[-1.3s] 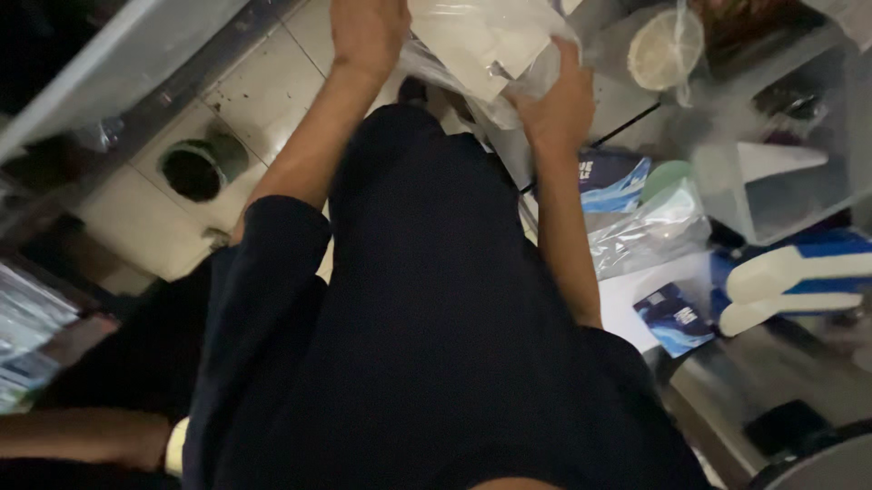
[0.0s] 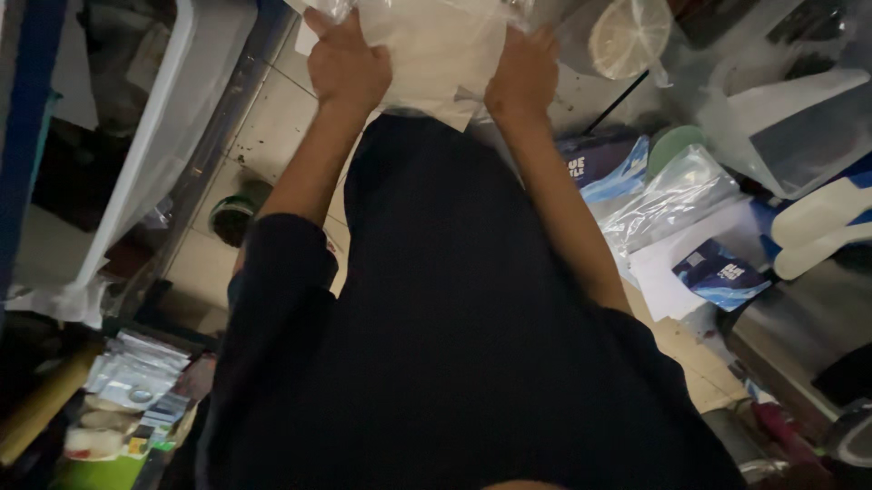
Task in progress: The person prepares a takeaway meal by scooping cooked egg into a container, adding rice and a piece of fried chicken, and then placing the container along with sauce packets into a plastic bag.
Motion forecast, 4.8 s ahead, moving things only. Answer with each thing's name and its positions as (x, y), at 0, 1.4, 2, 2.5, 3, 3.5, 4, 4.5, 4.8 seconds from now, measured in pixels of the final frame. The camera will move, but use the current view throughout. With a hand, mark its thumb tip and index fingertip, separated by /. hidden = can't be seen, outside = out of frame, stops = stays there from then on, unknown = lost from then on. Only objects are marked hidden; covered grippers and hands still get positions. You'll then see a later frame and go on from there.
blue takeaway box: (602, 167) (417, 13) (433, 16) stops
clear plastic carrier bag: (436, 48) outside (444, 26) stops
left hand: (370, 56)/(350, 8) (347, 38)/outside outside outside outside outside outside outside outside
right hand: (502, 73)/(512, 25) (421, 52)/outside outside outside outside outside outside (768, 23)/outside (718, 10)/outside

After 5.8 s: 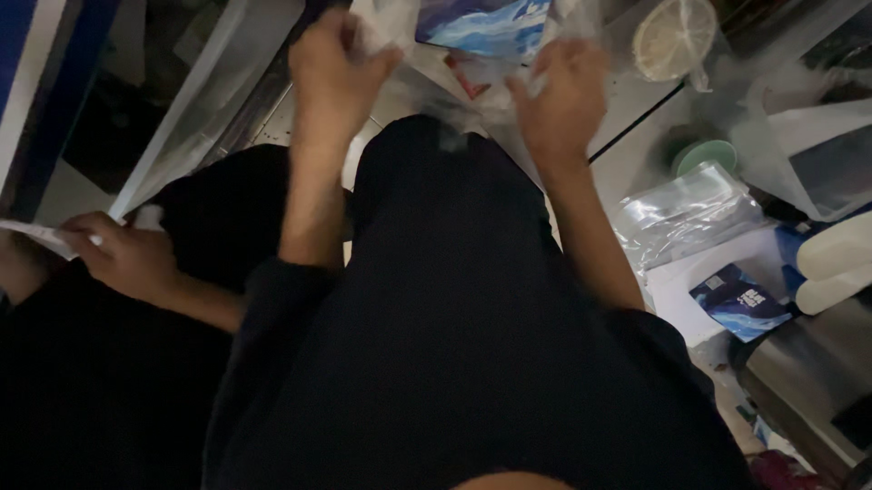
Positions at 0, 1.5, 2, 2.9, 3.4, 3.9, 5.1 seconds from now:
blue takeaway box: (482, 22) (693, 253) (675, 285) (620, 201) (608, 208) (607, 215) (592, 168)
clear plastic carrier bag: (470, 68) (750, 308) (747, 336) (636, 237) (633, 240) (607, 309) (629, 199)
left hand: (392, 42)/(363, 27) (729, 279)/(702, 246) (728, 317)/(707, 308) (612, 157)/(617, 146) (656, 154)/(664, 162) (646, 322)/(646, 317) (599, 202)/(630, 181)
right hand: (513, 83)/(543, 65) (761, 300)/(823, 267) (776, 306)/(745, 238) (621, 327)/(615, 318) (703, 234)/(641, 242) (656, 231)/(593, 207) unknown

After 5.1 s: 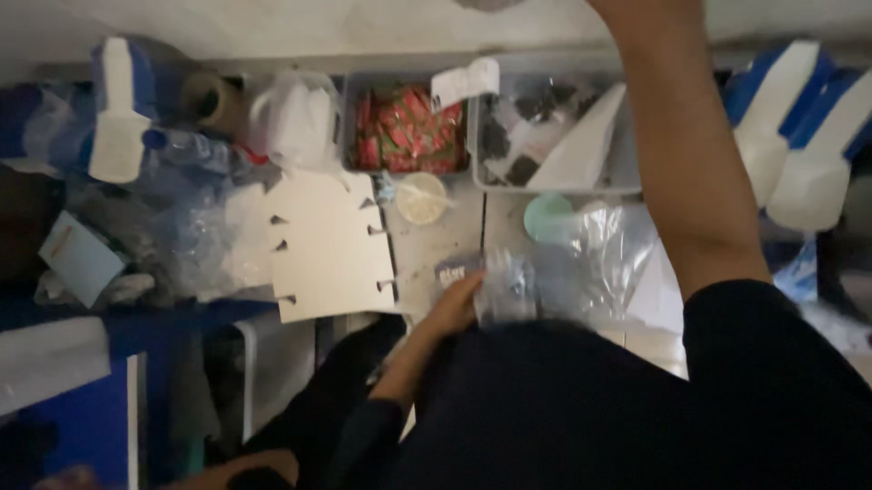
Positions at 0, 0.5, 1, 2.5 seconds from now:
blue takeaway box: (480, 284) (460, 282) (471, 284) (452, 285)
clear plastic carrier bag: (499, 291) (481, 301) (470, 308) (478, 284)
left hand: (491, 306)/(496, 277) (467, 298)/(470, 286) (458, 295)/(455, 289) (458, 287)/(459, 279)

